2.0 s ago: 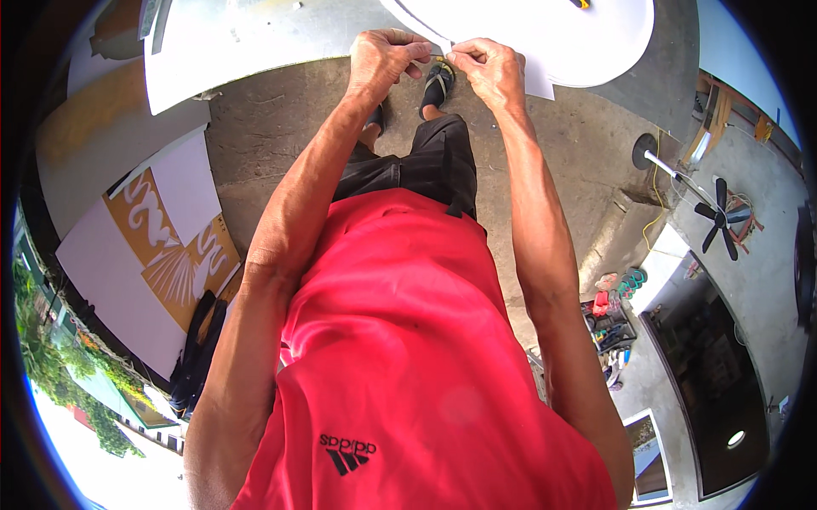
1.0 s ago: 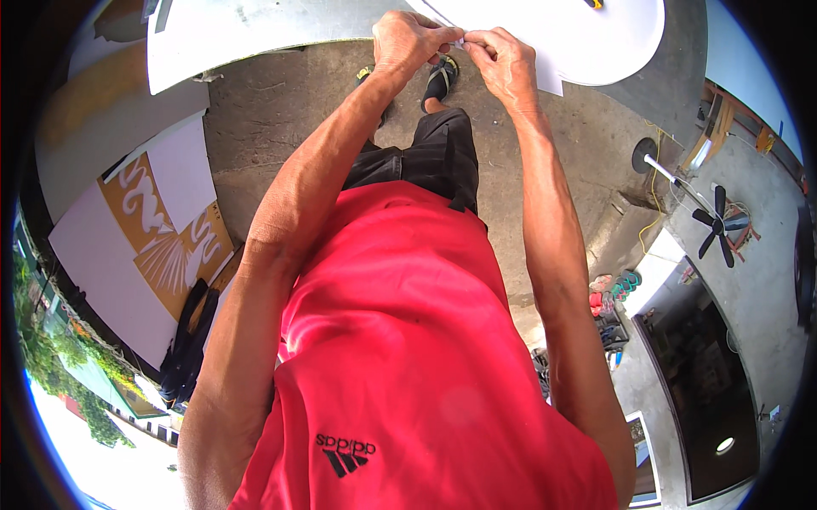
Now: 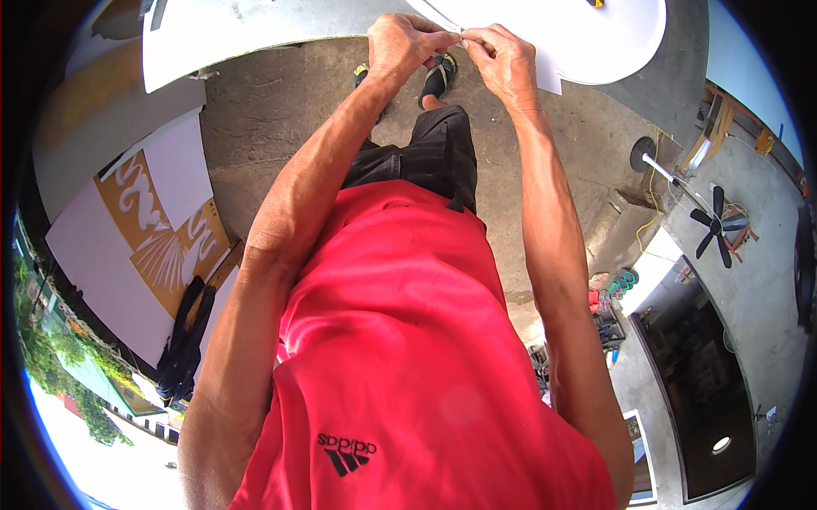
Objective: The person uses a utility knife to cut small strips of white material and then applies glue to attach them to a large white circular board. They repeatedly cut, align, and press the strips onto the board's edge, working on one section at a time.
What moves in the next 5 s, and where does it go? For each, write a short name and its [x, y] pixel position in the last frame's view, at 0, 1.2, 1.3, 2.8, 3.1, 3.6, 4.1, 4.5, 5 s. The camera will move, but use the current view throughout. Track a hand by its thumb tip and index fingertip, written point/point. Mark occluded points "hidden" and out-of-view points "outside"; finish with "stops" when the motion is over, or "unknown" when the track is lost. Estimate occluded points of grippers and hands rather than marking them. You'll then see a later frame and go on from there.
left hand: [454, 37]/[444, 37] [454, 34]/[439, 33] [455, 34]/[440, 33] [455, 36]/[445, 40] [456, 34]/[445, 38] [455, 36]/[445, 39] [423, 32]/[419, 32] [452, 41]/[448, 37] [462, 38]/[453, 40]

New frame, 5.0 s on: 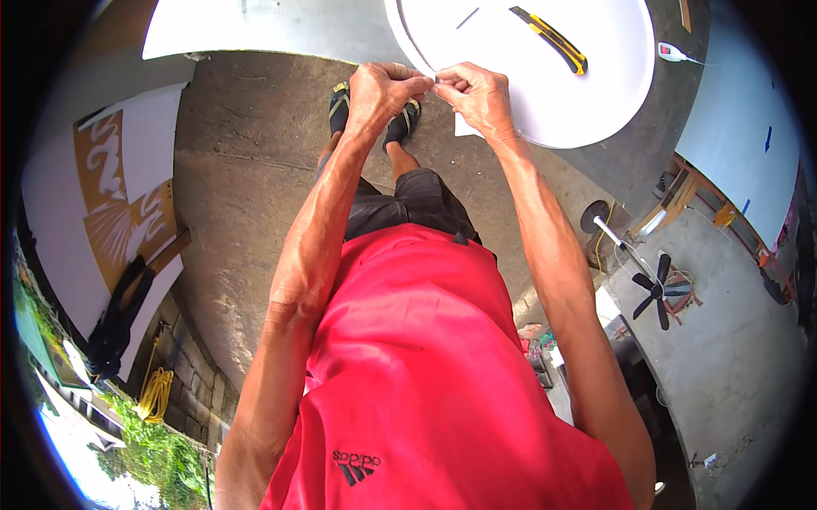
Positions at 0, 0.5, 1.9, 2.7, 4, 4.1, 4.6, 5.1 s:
white glue bottle with red label: [670, 52] [670, 52] [670, 52] [661, 48] [491, 163] [488, 161] stops
tiny white foam piece: [434, 80] [428, 79] [416, 80] stops
left hand: [429, 81]/[422, 81] [418, 80]/[411, 81] [412, 78]/[403, 80] [405, 85]/[395, 88] [410, 79]/[400, 83] stops
right hand: [435, 86]/[438, 75] [427, 87]/[428, 77] [580, 93]/[580, 85] [648, 43]/[660, 51] [471, 175]/[484, 159] stops

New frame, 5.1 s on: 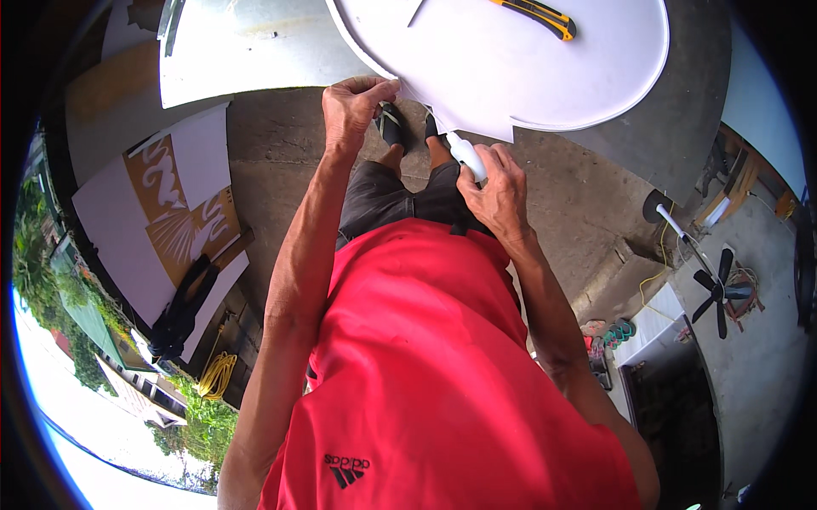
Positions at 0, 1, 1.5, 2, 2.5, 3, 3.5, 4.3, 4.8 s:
white glue bottle with red label: [466, 157] [466, 161] [467, 163] [472, 162] [471, 156] [467, 155] [499, 112] [495, 87] [492, 92]

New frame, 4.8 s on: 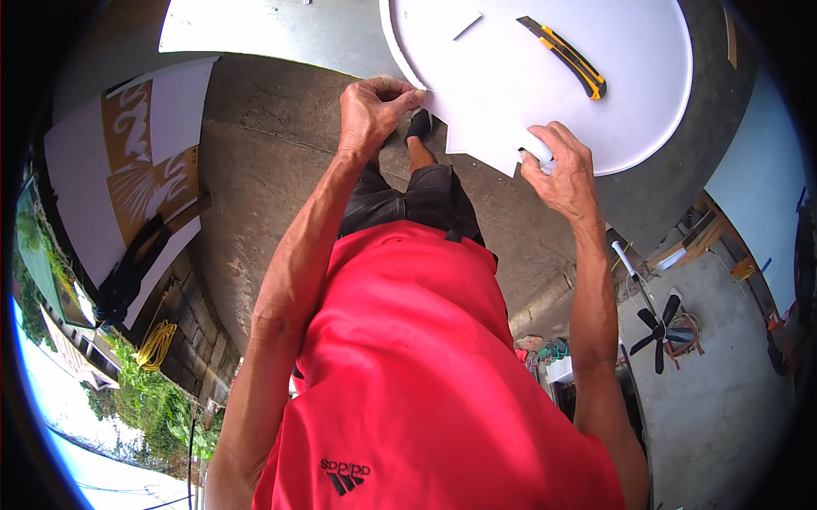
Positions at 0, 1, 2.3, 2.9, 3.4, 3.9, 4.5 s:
white glue bottle with red label: [535, 148] [531, 149] [600, 167] [659, 199] stops
tiny white foam piece: [426, 92] [425, 92] [435, 92] [429, 103] [394, 99] stops
short white foam strip: [467, 25] [467, 25] [467, 25] [467, 25] [467, 25] [467, 25] outside
left hand: [421, 95]/[414, 94] [421, 95]/[415, 93] [414, 89]/[400, 86] [411, 85]/[401, 73] [412, 95]/[411, 92] [442, 102]/[442, 109] [421, 78]/[421, 85]
right hand: [534, 153]/[535, 131] [535, 155]/[536, 131] [565, 158]/[566, 134] [643, 177]/[652, 181] [633, 192]/[646, 195] [547, 177]/[551, 168] [493, 20]/outside

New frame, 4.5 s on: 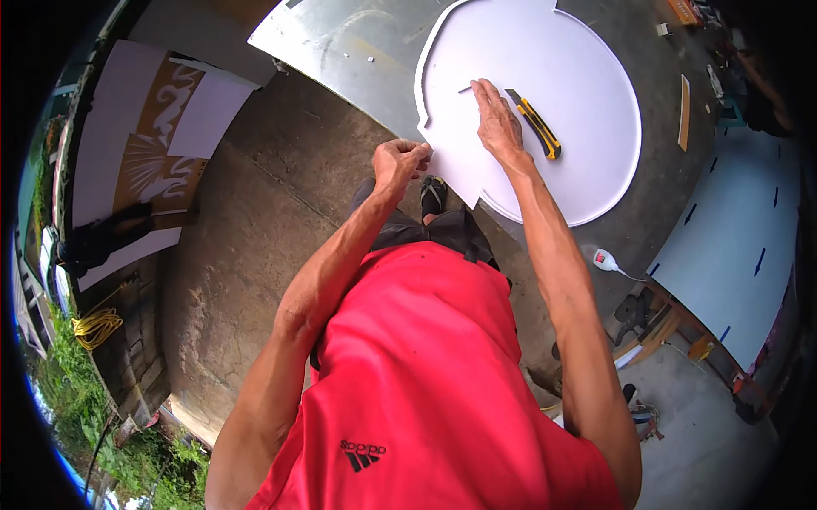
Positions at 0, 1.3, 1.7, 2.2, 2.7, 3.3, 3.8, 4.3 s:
short white foam strip: [467, 88] [437, 138] stops
left hand: [428, 145]/[425, 152] [432, 137]/[428, 135] [433, 136]/[429, 132] [434, 135]/[429, 131] [434, 136]/[429, 132] [432, 137]/[428, 133] [430, 138]/[427, 135] [418, 135]/[418, 131]
right hand: [489, 112]/[478, 85] [445, 138]/[446, 134] [444, 136]/[445, 134] [444, 137]/[442, 134] stops

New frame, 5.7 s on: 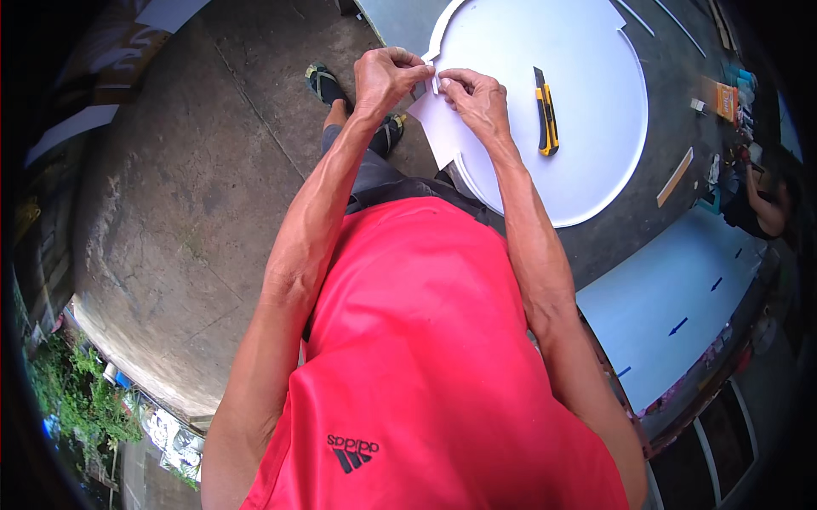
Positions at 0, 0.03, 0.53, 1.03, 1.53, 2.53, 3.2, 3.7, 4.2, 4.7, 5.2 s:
left hand: [430, 68]/[420, 65] [430, 68]/[421, 65] [430, 67]/[418, 66] [402, 70]/[395, 69] [417, 75]/[411, 71] [428, 80]/[421, 79] [431, 76]/[423, 82] stops

